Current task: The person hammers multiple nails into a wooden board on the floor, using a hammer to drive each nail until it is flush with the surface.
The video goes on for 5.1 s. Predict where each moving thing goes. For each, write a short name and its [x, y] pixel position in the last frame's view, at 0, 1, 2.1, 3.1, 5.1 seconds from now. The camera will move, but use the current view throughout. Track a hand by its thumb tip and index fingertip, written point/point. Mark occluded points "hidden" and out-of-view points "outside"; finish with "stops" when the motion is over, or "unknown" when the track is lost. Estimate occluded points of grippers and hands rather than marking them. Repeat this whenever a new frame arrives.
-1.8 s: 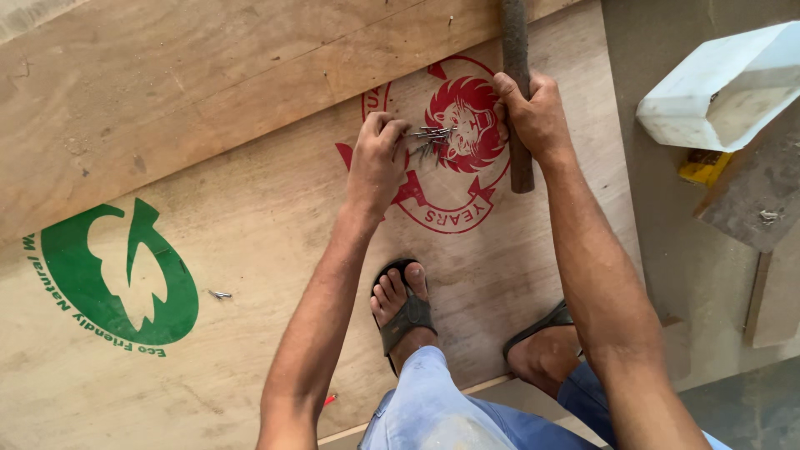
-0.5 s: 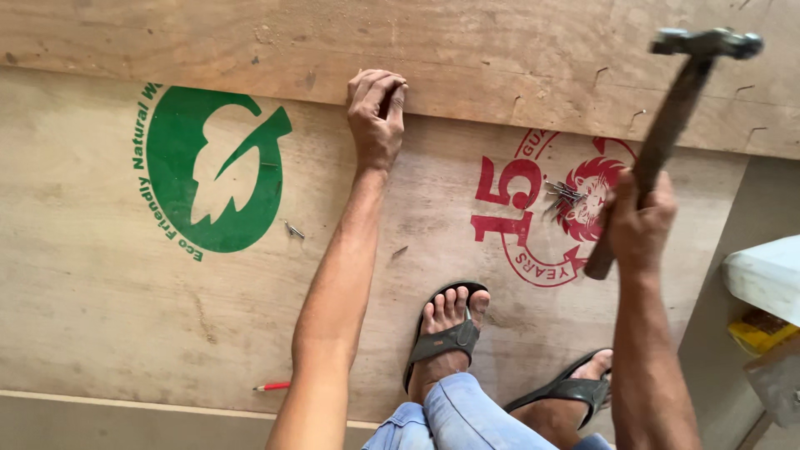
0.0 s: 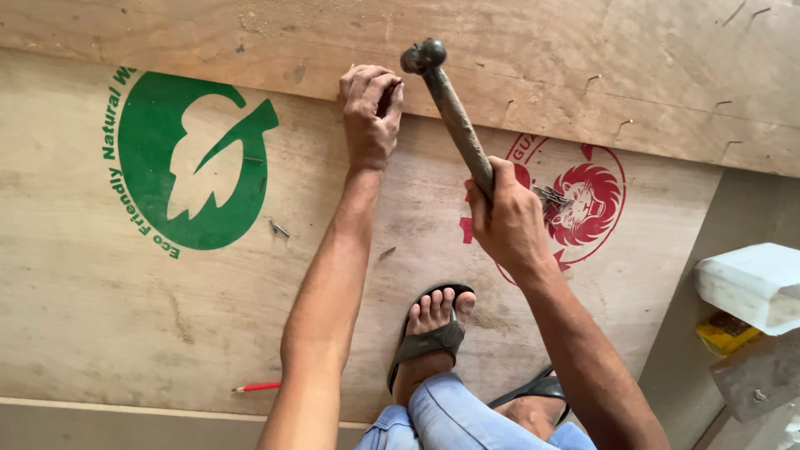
ball-peen hammer with wooden handle: [462, 131] [465, 107] [580, 147] [501, 115] [606, 128]
steel nail: hidden hidden [561, 201] outside hidden
left hand: [402, 86]/[396, 79] [430, 103]/[347, 52] [533, 216]/[542, 208] outside [446, 26]/[447, 18]
right hand: [474, 187]/[488, 169] [468, 157]/[482, 148] [565, 179]/[569, 190] [492, 144]/[498, 156] [572, 151]/[580, 158]

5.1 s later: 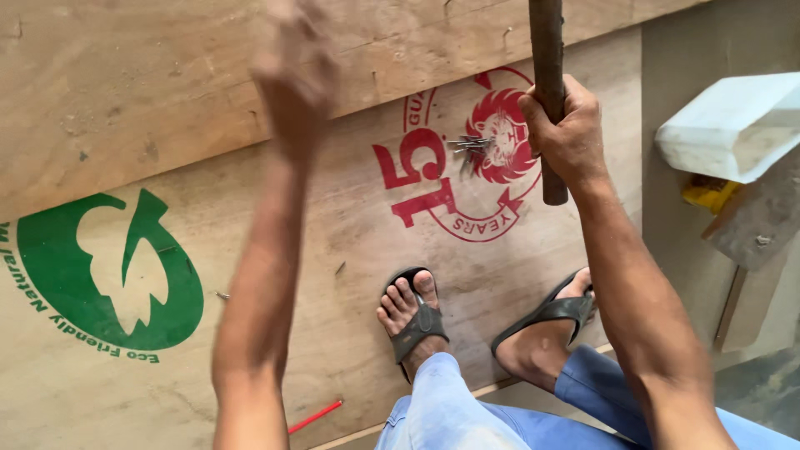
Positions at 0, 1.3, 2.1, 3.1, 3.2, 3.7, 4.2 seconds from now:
ball-peen hammer with wooden handle: [548, 63] [547, 88] [555, 97] [540, 76] [536, 88] [541, 108] [510, 115]
small pile of steel nails: [470, 148] [446, 191] [435, 194] stops
steel nail: hidden hidden hidden [303, 60] [299, 46] [278, 45] [276, 43]
left hand: [321, 15]/[319, 6] [443, 225]/[452, 195] [409, 195]/[406, 170] [302, 76]/[295, 57] [293, 69]/[288, 51] [271, 59]/[265, 48] [270, 50]/[265, 45]
right hand: [518, 99]/[530, 104] [531, 117]/[539, 125] [535, 115]/[543, 125] [522, 115]/[528, 121] [518, 125]/[523, 127] [520, 137]/[525, 140] [489, 153]/[494, 154]

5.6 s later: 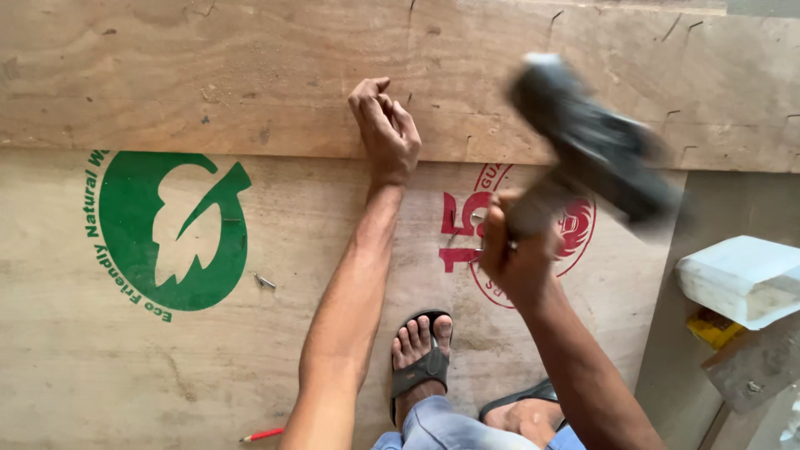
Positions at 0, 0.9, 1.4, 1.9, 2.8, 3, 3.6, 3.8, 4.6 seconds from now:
ball-peen hammer with wooden handle: [550, 188] [677, 150] [559, 159] [552, 138] [384, 22] [361, 32] [339, 39] [345, 48] [353, 96]
steel nail: hidden hidden [504, 235] [485, 223] outside outside outside [225, 23] [224, 66]
left hand: [392, 102]/[384, 80] [462, 177]/[466, 175] [497, 245]/[504, 236] [476, 231]/[482, 221] outside outside outside [228, 27]/[224, 20] [228, 70]/[222, 66]
right hand: [489, 201]/[495, 194] [656, 175]/[683, 169] [566, 193]/[572, 186] [553, 173]/[558, 167] [393, 67]/[399, 70] [363, 75]/[371, 74] [341, 83]/[353, 80] [346, 90]/[356, 86] [352, 133]/[362, 129]

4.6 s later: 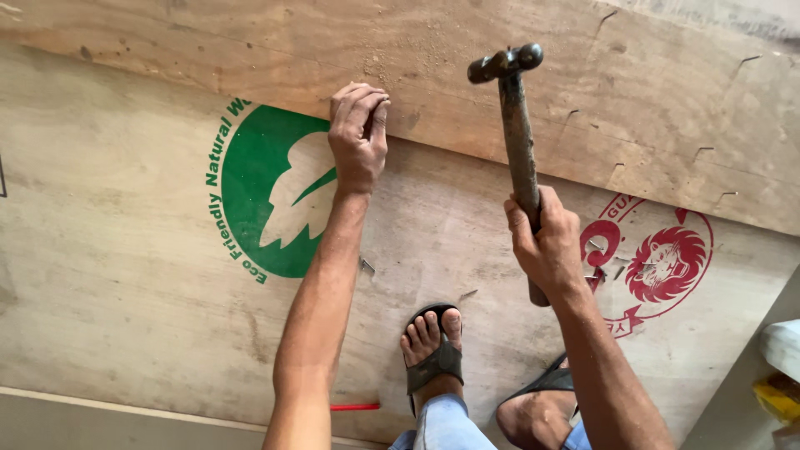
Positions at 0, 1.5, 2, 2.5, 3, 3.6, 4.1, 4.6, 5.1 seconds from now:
ball-peen hammer with wooden handle: [521, 165] [451, 171] [436, 166] [515, 172] [720, 222] [724, 202] [674, 187] [725, 212] [739, 217]
steel nail: [386, 101] [384, 129] stops
steel nail: hidden hidden hidden hidden [611, 252] [518, 199] [509, 253] [509, 277] [509, 277]
left hand: [387, 104]/[384, 99] [417, 125]/[355, 74] [418, 124]/[358, 72] [403, 132]/[374, 107] [605, 260]/[610, 253] [520, 200]/[523, 191] [509, 249]/[507, 246] [587, 265]/[591, 262] [596, 254]/[601, 248]
right hand: [510, 203]/[519, 199] [451, 216]/[464, 201] [450, 206]/[465, 200] [506, 212]/[515, 213] [680, 235]/[683, 243] [673, 227]/[677, 235] [640, 207]/[645, 215] [688, 212]/[692, 222] [700, 221]/[704, 229]

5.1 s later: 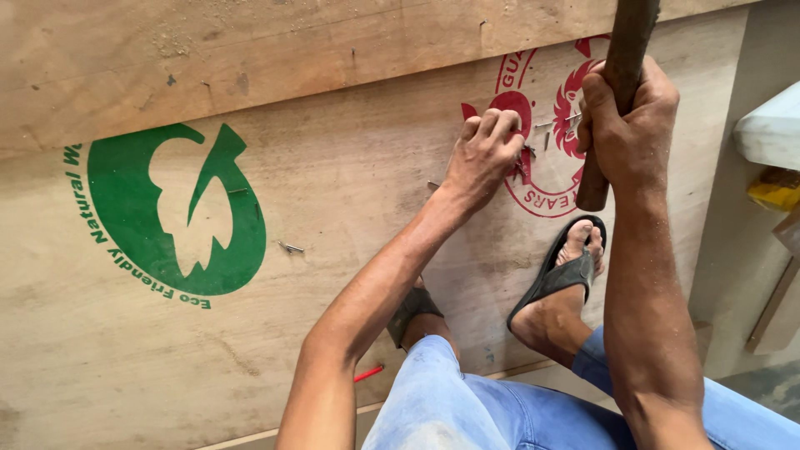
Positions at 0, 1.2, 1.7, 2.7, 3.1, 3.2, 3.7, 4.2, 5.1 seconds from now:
ball-peen hammer with wooden handle: [625, 56] [376, 44] [304, 6] outside outside outside outside [626, 10] [614, 4]
steel nail: [518, 135] outside outside outside outside stops
steel nail: hidden hidden hidden hidden hidden hidden hidden [504, 105] [531, 81]
left hand: [510, 148]/[512, 140] outside outside outside outside outside [303, 0]/outside [497, 116]/[505, 106] [520, 87]/[533, 76]
right hand: [586, 75]/[593, 84] [373, 101]/[381, 100] [317, 65]/[331, 55] outside outside outside [508, 22]/[522, 24] [594, 35]/[608, 46] [591, 43]/[597, 57]

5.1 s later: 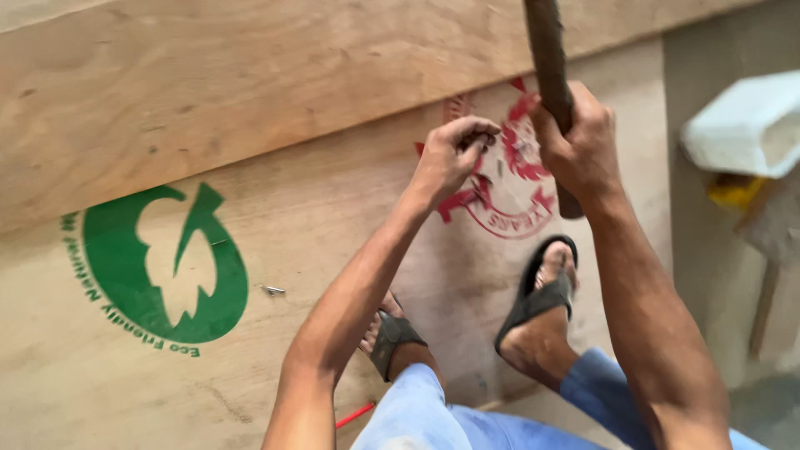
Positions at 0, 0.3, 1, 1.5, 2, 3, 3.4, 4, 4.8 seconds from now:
ball-peen hammer with wooden handle: [550, 69] [533, 67] [370, 103] [256, 92] [242, 84] [269, 97] [442, 83] [600, 60] [377, 58]
steel nail: [495, 131] [393, 128] [161, 77] [163, 75] [169, 80] [149, 89] [140, 93] stops
steel nail: hidden hidden hidden hidden hidden hidden hidden [509, 136] [169, 147]
left hand: [486, 137]/[496, 127] [394, 136]/[396, 128] [173, 76]/[164, 71] [178, 75]/[167, 72] [174, 83]/[161, 68] [147, 99]/[122, 59] [369, 143]/[373, 134] [489, 156]/[500, 146] [172, 154]/[162, 148]
right hand: [536, 101]/[544, 111] [519, 112]/[523, 121] [376, 151]/[386, 151] [280, 148]/[292, 128] [273, 146]/[285, 129] [301, 139]/[311, 128] [436, 118]/[443, 116] [570, 89]/[583, 96] [380, 114]/[388, 118]

